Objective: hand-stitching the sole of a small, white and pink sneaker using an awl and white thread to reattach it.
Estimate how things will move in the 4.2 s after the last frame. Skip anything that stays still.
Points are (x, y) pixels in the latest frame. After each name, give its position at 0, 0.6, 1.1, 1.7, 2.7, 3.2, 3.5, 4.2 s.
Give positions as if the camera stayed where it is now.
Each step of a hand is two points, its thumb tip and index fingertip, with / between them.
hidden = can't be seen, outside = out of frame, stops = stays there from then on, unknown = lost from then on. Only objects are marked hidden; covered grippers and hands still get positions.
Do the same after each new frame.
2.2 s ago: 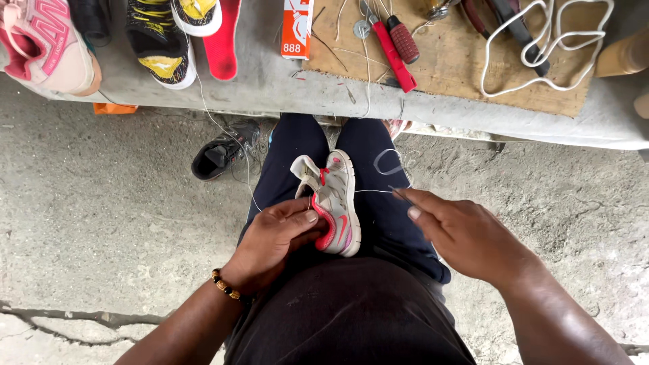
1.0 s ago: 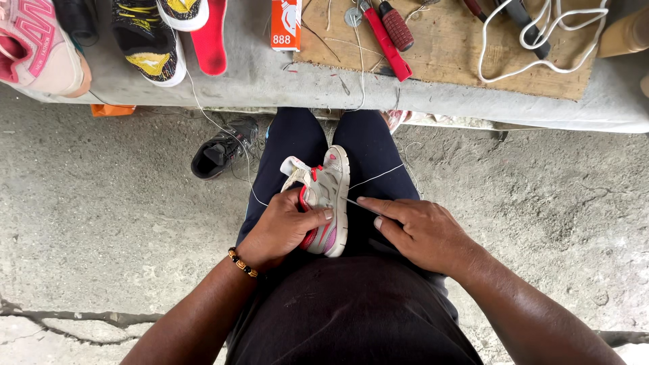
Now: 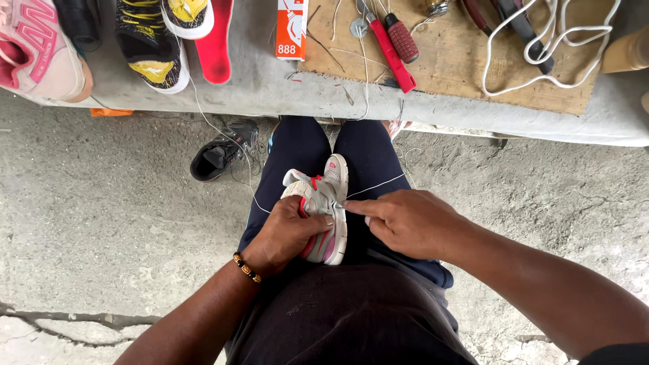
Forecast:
stitching awl: (350, 208) (345, 207) (360, 208) (348, 211) (423, 217) (401, 237) (403, 229) (378, 205)
white stitching thread: (375, 187) (375, 187) (376, 188) (387, 181) (375, 186) (376, 188) (371, 197) (374, 193)
left hand: (336, 220)/(330, 216) (337, 219)/(331, 216) (277, 239)/(271, 235) (309, 221)/(319, 219) (300, 230)/(312, 214) (310, 225)/(314, 215) (280, 226)/(286, 218) (284, 217)/(281, 212)
right hand: (372, 219)/(344, 206) (366, 218)/(343, 206) (367, 212)/(360, 204) (350, 211)/(358, 211) (418, 190)/(401, 204) (389, 217)/(377, 215) (392, 211)/(379, 211) (388, 205)/(377, 202)

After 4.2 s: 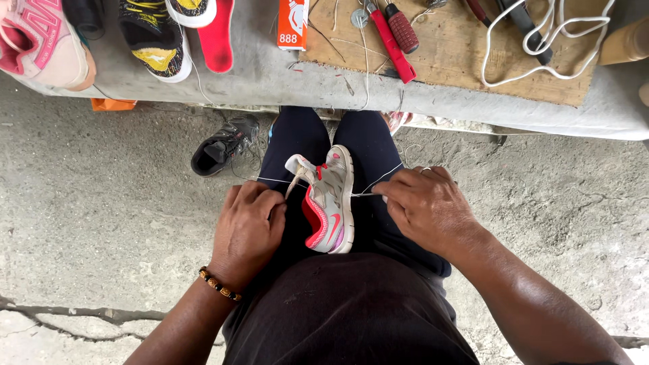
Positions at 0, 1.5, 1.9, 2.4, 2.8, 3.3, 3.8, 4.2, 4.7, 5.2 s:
stitching awl: (377, 195) (413, 225) (364, 201) (424, 172) (421, 188) (374, 212) (372, 214) (364, 205) (351, 203) (350, 201)
white stitching thread: (373, 184) (365, 203) (360, 193) (373, 185) (384, 214) (420, 157) stops
left hand: (284, 207)/(281, 202) (301, 224)/(303, 207) (281, 201)/(260, 209) (306, 212)/(299, 204) (348, 218)/(335, 212) (334, 217)/(332, 212) (333, 218)/(332, 213) (339, 220)/(332, 218) (336, 220)/(326, 220) (339, 216)/(328, 215)
right hand: (387, 195)/(376, 192) (397, 195)/(397, 218) (332, 213)/(365, 210) (393, 173)/(397, 165) (422, 189)/(403, 182) (384, 222)/(363, 199) (383, 223)/(361, 203) (386, 217)/(359, 205) (373, 208)/(347, 202) (367, 210)/(346, 203)

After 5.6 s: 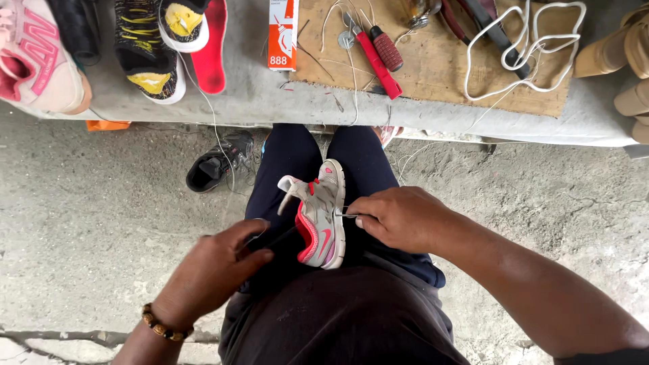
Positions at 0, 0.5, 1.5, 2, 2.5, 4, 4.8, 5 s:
stitching awl: (352, 216) (355, 214) (349, 217) (381, 231) (364, 207) (356, 222) (366, 221) (358, 212)
white stitching thread: (347, 208) (275, 215) (251, 213) (355, 209) (353, 204) (360, 193) stops
left hand: (269, 253)/(264, 233) (278, 230)/(277, 216) (307, 232)/(317, 226) (313, 225)/(306, 230) (242, 213)/(231, 228) (317, 247)/(306, 241) (322, 250)/(297, 244) (324, 251)/(296, 245)
right hand: (360, 221)/(349, 212) (360, 214)/(354, 211) (339, 216)/(366, 223) (374, 214)/(369, 237) (372, 210)/(364, 204) (363, 231)/(351, 221) (373, 226)/(363, 219) (371, 218)/(359, 214)

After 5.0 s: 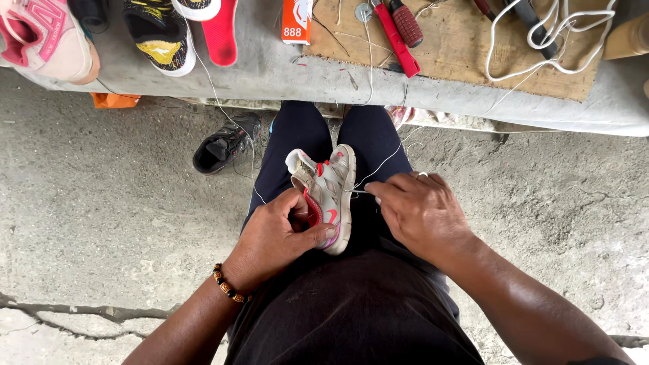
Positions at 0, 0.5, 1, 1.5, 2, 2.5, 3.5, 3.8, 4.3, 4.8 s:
stitching awl: (369, 193) (429, 207) (529, 206) (389, 199) (364, 200) (434, 187) (376, 211) (377, 209) (370, 204) (358, 203)
white stitching thread: (373, 173) (379, 186) (421, 171) (362, 195) (358, 196) (384, 205) (267, 188) stops
left hand: (334, 230)/(305, 223) (336, 226)/(313, 224) (327, 218)/(310, 214) (311, 209)/(305, 205) (270, 186)/(244, 206) (320, 206)/(317, 198) (346, 212)/(340, 210) (346, 214)/(341, 212) (339, 217)/(338, 213) (337, 216)/(335, 210)
right hand: (382, 198)/(370, 194) (429, 203)/(409, 197) (469, 184)/(457, 165) (387, 196)/(377, 196) (337, 215)/(368, 213) (427, 181)/(415, 167) (388, 219)/(368, 201) (392, 214)/(369, 201) (392, 206)/(367, 202) (378, 202)/(352, 200)

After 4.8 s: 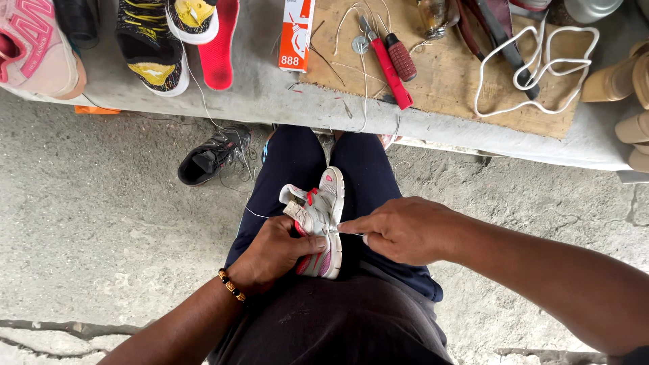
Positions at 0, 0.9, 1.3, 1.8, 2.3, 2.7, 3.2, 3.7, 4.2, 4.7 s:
stitching awl: (349, 232) (333, 230) (352, 229) (365, 224) (343, 227) (355, 229) (358, 237) (376, 229) (384, 242) (368, 223)
white stitching thread: (258, 214) (258, 214) (258, 214) (372, 199) (381, 194) (380, 196) (371, 202) (373, 205) (365, 209) (364, 208)
left hand: (327, 243)/(325, 236) (324, 241)/(319, 235) (331, 231)/(315, 233) (284, 225)/(283, 221) (306, 232)/(315, 231) (304, 243)/(313, 241) (310, 240)/(306, 242) (314, 240)/(305, 244) (311, 239)/(299, 249) (247, 224)/(233, 232)
right hand: (369, 233)/(343, 228) (356, 240)/(333, 231) (366, 232)/(347, 219) (370, 232)/(364, 218) (343, 231)/(350, 233) (338, 231)/(364, 234) (359, 241)/(358, 251) (381, 235)/(369, 223) (377, 224)/(365, 229) (371, 229)/(360, 218)

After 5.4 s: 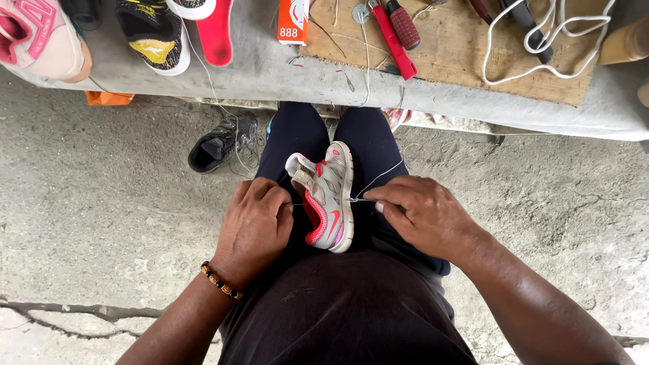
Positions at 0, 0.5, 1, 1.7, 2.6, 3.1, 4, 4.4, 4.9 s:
stitching awl: (373, 201) (423, 216) (393, 214) (359, 211) (414, 219) (388, 212) (372, 217) (370, 215) (354, 210)
white stitching thread: (369, 186) (374, 191) (429, 170) (373, 182) (381, 187) stops
left hand: (291, 207)/(285, 206) (302, 207)/(288, 223) (308, 217)/(308, 213) (296, 210)/(276, 210) (338, 221)/(338, 218) (331, 224)/(330, 219) stops
right hand: (378, 202)/(367, 196) (419, 207)/(396, 204) outside (329, 231)/(365, 225) (423, 238)/(406, 223) (406, 228)/(385, 206) (384, 228)/(364, 210) (387, 222)/(364, 209) (378, 219)/(354, 212)

